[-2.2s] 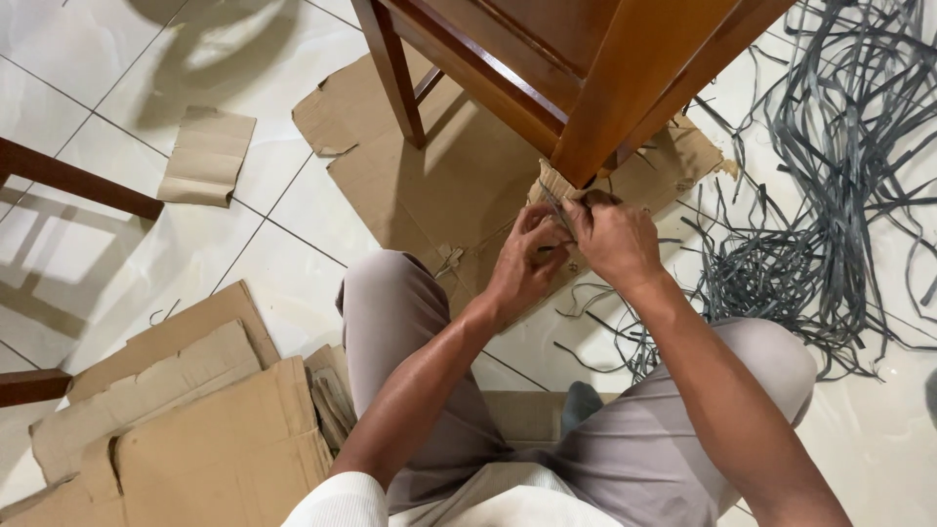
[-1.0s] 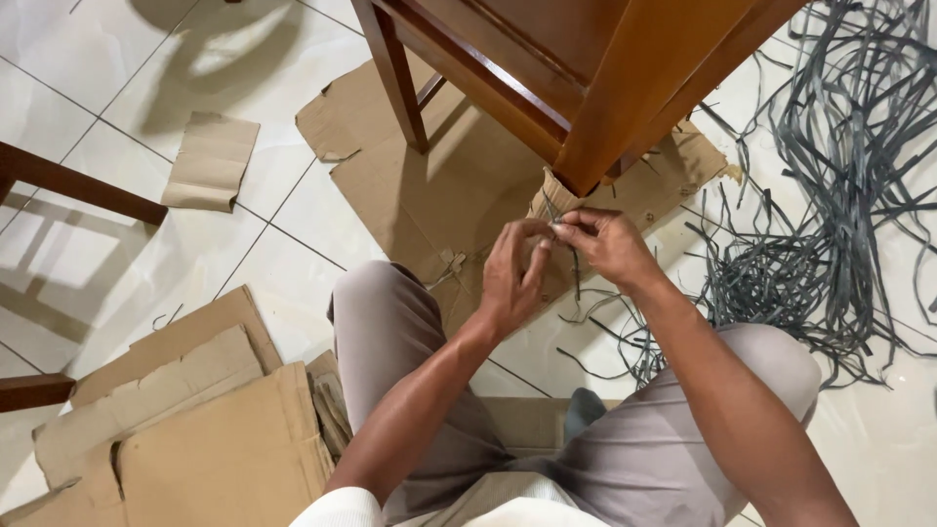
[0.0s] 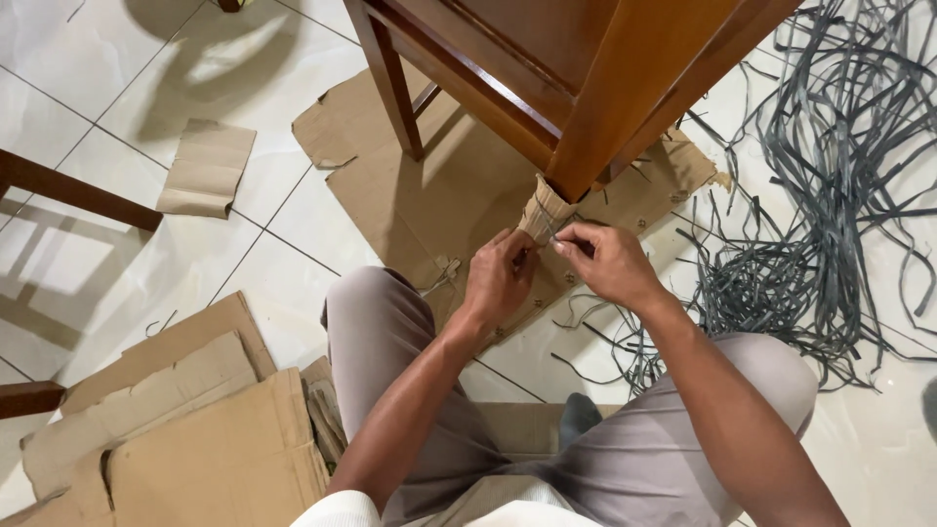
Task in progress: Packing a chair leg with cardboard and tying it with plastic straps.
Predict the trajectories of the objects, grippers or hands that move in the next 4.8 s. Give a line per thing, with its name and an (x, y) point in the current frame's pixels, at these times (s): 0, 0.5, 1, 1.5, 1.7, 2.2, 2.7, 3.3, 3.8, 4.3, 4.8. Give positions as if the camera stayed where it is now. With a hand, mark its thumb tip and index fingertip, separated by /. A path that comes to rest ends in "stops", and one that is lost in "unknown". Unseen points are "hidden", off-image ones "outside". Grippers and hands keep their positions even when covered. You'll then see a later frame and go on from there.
dark plastic strap: (546, 236) (547, 240) (541, 230) (553, 221) (556, 221) (549, 224) (558, 230) (559, 215) (563, 212) (569, 205) (557, 213)
left hand: (536, 254)/(532, 249) (533, 269)/(535, 263) (509, 218)/(528, 223) (542, 234)/(546, 237) (550, 237)/(551, 236) (550, 259)/(547, 249) (537, 238)/(533, 237) (531, 225)/(523, 227) (529, 225)/(539, 217) (526, 231)/(557, 204) (536, 251)/(558, 222)
right hand: (558, 245)/(560, 241) (563, 248)/(555, 233) (562, 244)/(558, 234) (563, 242)/(566, 241) (566, 238)/(567, 235) (570, 249)/(566, 241) (588, 239)/(586, 232) (601, 214)/(588, 208) (604, 211)/(588, 202) (612, 221)/(590, 204) (572, 232)/(560, 217)

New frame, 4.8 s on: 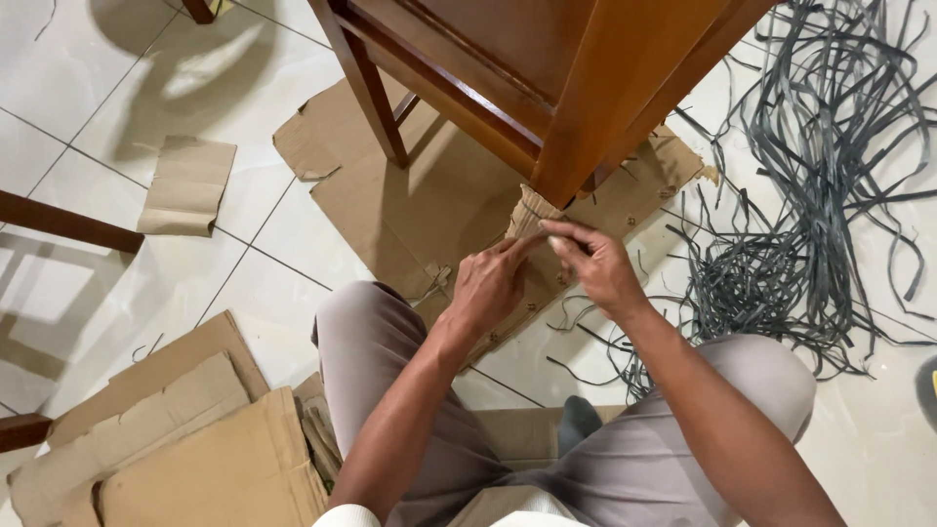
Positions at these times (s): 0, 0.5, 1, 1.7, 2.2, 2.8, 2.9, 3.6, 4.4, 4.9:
left hand: (523, 264)/(543, 236) (520, 249)/(529, 237) (532, 236)/(539, 222) (537, 236)/(542, 225) (536, 230)/(540, 220) (527, 225)/(531, 219) (532, 231)/(535, 228) (521, 216)/(525, 215) (526, 213)/(522, 210) (539, 233)/(524, 234)
right hand: (558, 243)/(545, 228) (547, 245)/(544, 232) (551, 241)/(554, 234) (558, 228)/(566, 225) (555, 236)/(551, 223) (545, 241)/(540, 234) (545, 241)/(536, 235) (559, 242)/(560, 237) (546, 257)/(552, 254) (545, 264)/(546, 256)

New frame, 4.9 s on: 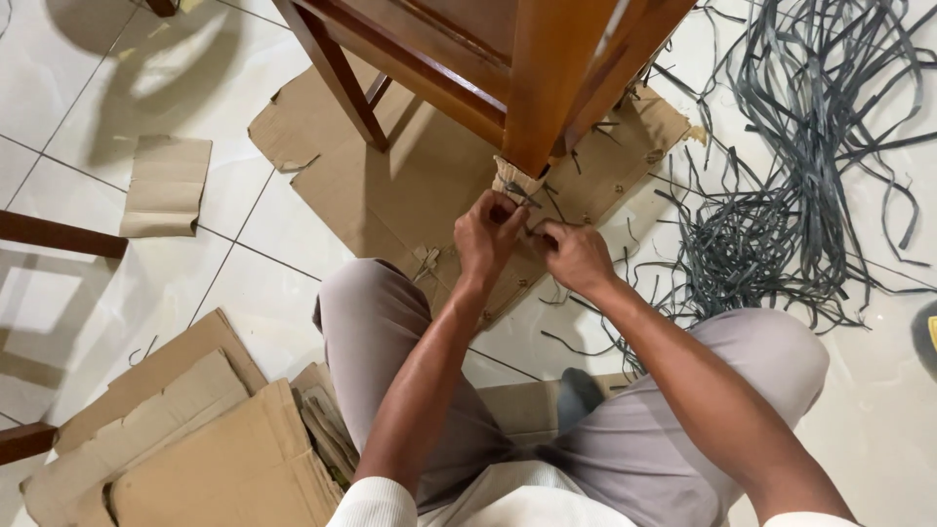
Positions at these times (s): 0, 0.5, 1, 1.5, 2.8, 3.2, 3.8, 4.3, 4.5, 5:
dark plastic strap: (520, 195) (508, 171) stops
dark plastic strap: hidden hidden hidden hidden (607, 240) (543, 263) (587, 204) (555, 161) (490, 161) (490, 156)
left hand: (524, 208)/(510, 210) (516, 221)/(504, 223) (533, 285)/(524, 278) (526, 325)/(527, 311) (530, 301)/(529, 294) (535, 262)/(538, 271) (517, 223)/(479, 174) (530, 202)/(501, 165) (530, 201)/(504, 175) (529, 203)/(507, 166)
right hand: (533, 239)/(534, 231) (570, 250)/(568, 245) (628, 260)/(632, 259) (596, 311)/(600, 302) (608, 242)/(612, 243) (542, 284)/(540, 282) (610, 221)/(619, 229) (555, 169)/(557, 172) (542, 181)/(540, 178) (537, 188)/(536, 187)

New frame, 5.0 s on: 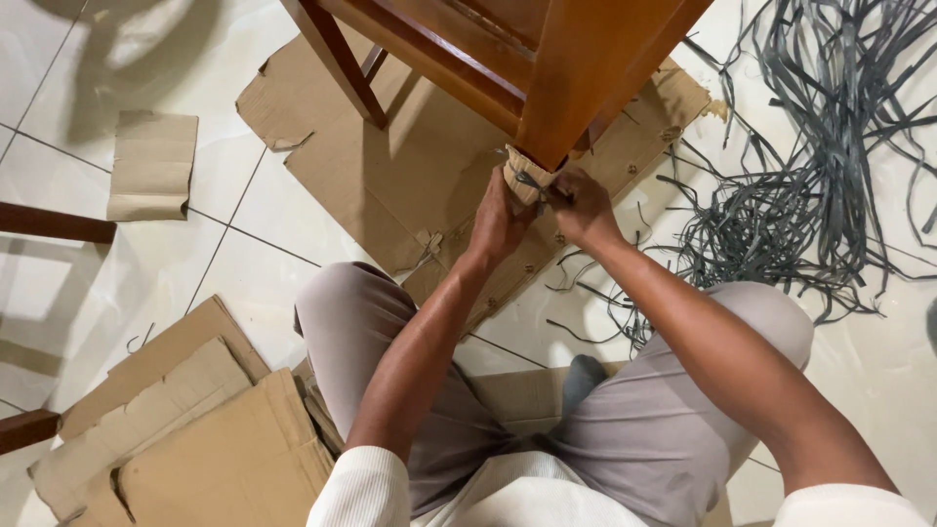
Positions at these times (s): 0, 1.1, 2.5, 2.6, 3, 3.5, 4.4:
dark plastic strap: (498, 152) (491, 157) (453, 175) (451, 176) (452, 179) (454, 179) (515, 210)
left hand: (540, 204)/(517, 163) (493, 162)/(508, 156) (476, 167)/(486, 159) (475, 168)/(484, 160) (476, 169)/(485, 160) (476, 171)/(485, 162) (512, 218)/(512, 220)
right hand: (549, 188)/(547, 186) (525, 211)/(533, 177) (578, 175)/(572, 173) (579, 175)/(575, 172) (579, 164)/(578, 159) (562, 200)/(556, 185) (529, 232)/(532, 228)

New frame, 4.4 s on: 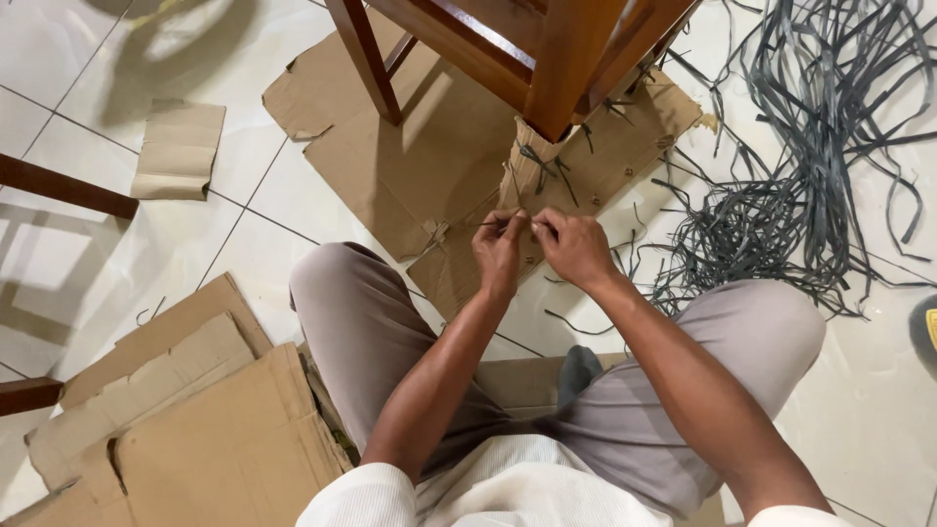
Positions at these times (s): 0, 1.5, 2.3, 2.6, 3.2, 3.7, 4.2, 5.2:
dark plastic strap: (523, 205) (530, 207) (529, 197) (532, 193) (531, 201) (532, 187) stops
left hand: (519, 214)/(519, 216) (526, 224)/(527, 214) (518, 198)/(525, 193) (518, 198)/(526, 199) (529, 211)/(527, 200) (511, 203)/(506, 203) (507, 198)/(503, 201) (493, 170)/(500, 180)
right hand: (536, 224)/(538, 222) (541, 207)/(541, 199) (540, 205)/(540, 201) (541, 199)/(546, 195) (545, 209)/(545, 201) (570, 186)/(576, 179) (579, 180)/(582, 178) (572, 193)/(561, 185)

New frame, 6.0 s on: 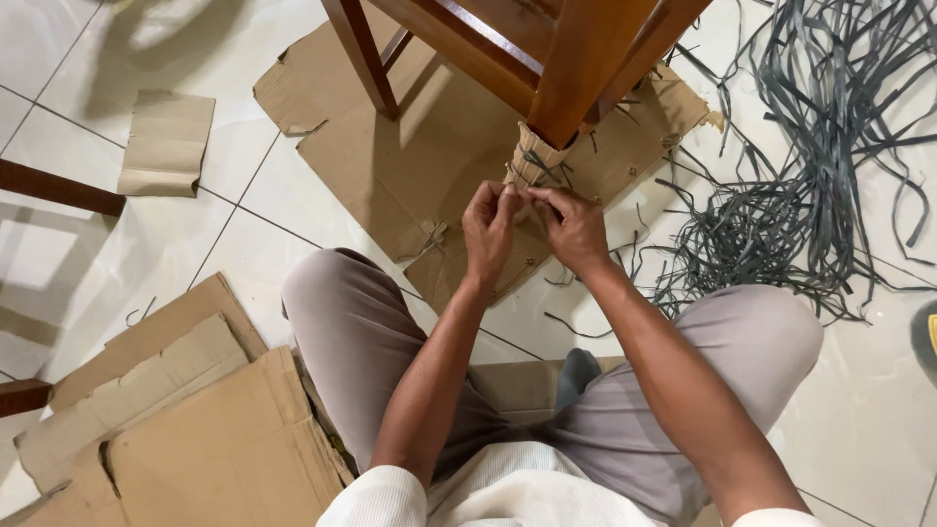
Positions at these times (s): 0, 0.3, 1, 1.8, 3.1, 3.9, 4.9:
left hand: (509, 188)/(513, 200) (502, 186)/(520, 189) (523, 184)/(526, 194) (523, 190)/(526, 198) (517, 179)/(518, 177) (525, 195)/(521, 190) (521, 201)/(510, 198)
right hand: (535, 201)/(530, 191) (534, 197)/(536, 193) (537, 206)/(535, 198) (538, 199)/(540, 194) (533, 210)/(541, 209) (536, 220)/(532, 221) (525, 229)/(524, 229)

